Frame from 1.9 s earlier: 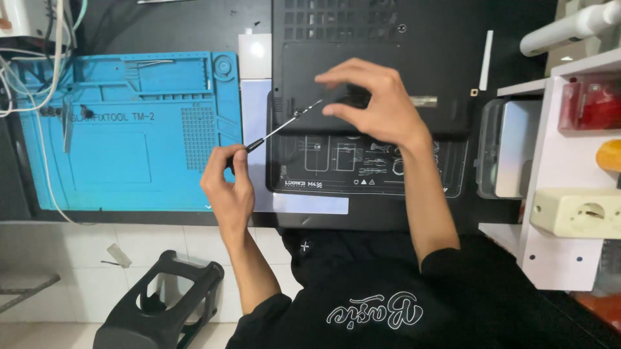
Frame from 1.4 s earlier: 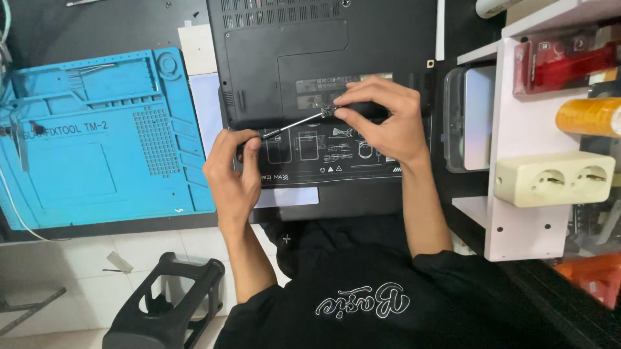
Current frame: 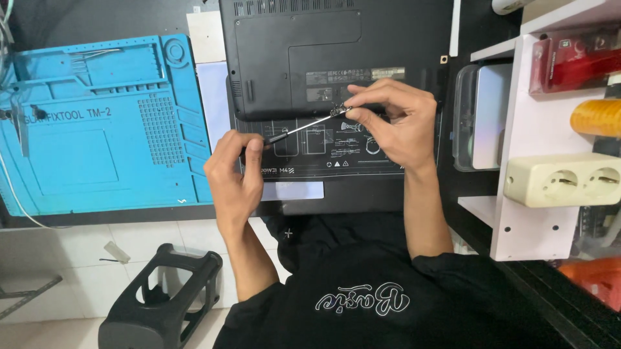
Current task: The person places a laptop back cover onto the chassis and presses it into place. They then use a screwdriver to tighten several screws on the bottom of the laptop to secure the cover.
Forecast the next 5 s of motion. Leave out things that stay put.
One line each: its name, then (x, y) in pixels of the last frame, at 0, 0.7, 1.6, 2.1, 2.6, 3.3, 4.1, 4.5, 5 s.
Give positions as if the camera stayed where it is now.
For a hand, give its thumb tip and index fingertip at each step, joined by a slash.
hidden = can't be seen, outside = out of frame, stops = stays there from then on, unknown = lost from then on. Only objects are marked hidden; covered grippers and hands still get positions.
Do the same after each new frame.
black-handled screwdriver: (293, 131) (289, 135) (283, 143) (269, 131) (195, 120) (186, 119) (264, 107) (286, 104) hidden
left hand: (256, 137)/(257, 142) (259, 145)/(252, 146) (253, 145)/(246, 146) (232, 141)/(228, 142) (171, 140)/(174, 143) (164, 138)/(167, 140) (252, 114)/(243, 110) (263, 115)/(264, 103) (294, 112)/(294, 103)
right hand: (346, 112)/(349, 98) (345, 114)/(346, 105) (345, 125)/(347, 118) (344, 89)/(343, 83) outside outside (362, 102)/(370, 74) (365, 110)/(373, 85) (363, 111)/(371, 86)

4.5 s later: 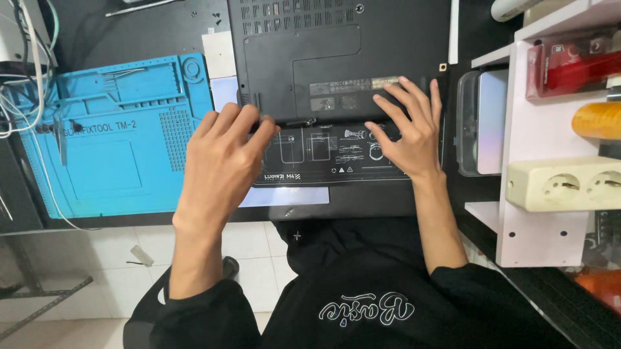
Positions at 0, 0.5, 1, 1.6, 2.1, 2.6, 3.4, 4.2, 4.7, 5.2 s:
black-handled screwdriver: (288, 124) hidden hidden hidden (317, 124) (281, 125) (167, 169) (278, 111) (392, 119) (418, 124)
left hand: (267, 135)/(267, 124) (296, 132)/(296, 123) (293, 127)/(297, 118) (289, 126)/(293, 118) (285, 131)/(289, 123) (262, 129)/(244, 133) (147, 188)/(150, 190) (250, 118)/(242, 118) (386, 121)/(380, 112) (417, 129)/(418, 117)
right hand: (370, 124)/(376, 100) (368, 125)/(374, 101) (368, 126)/(375, 103) (368, 126)/(375, 102) (368, 126)/(375, 103) (326, 125)/(323, 110) (207, 12)/(202, 11) (419, 121)/(450, 88) (423, 124)/(455, 94) (423, 125)/(457, 98)

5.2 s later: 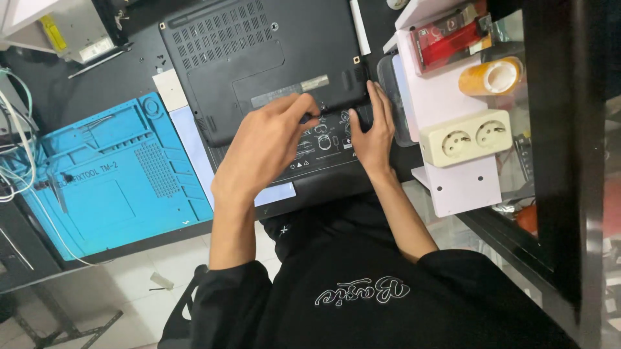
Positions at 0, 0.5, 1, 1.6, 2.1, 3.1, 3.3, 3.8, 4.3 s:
left hand: (311, 121)/(306, 111) (305, 124)/(322, 109) (319, 124)/(334, 109) (337, 117)/(325, 120) (331, 117)/(336, 109) (332, 108)/(330, 103) (321, 106)/(319, 105) stops
right hand: (353, 111)/(372, 81) (353, 112)/(371, 83) (354, 113)/(371, 84) (355, 114)/(371, 87) (342, 121)/(367, 83) (332, 120)/(361, 85) stops

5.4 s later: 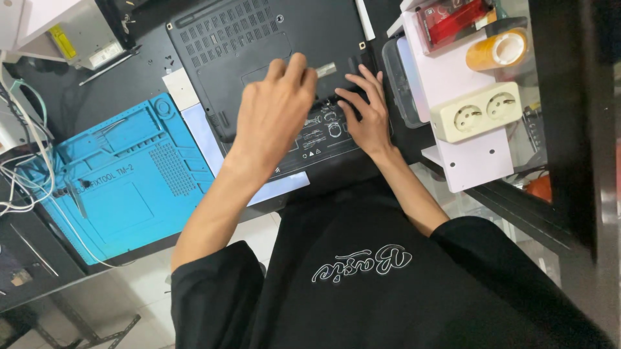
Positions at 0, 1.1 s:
left hand: (298, 94)/(299, 83) (146, 193)/(155, 194)
right hand: (341, 104)/(338, 92) (179, 61)/(182, 53)

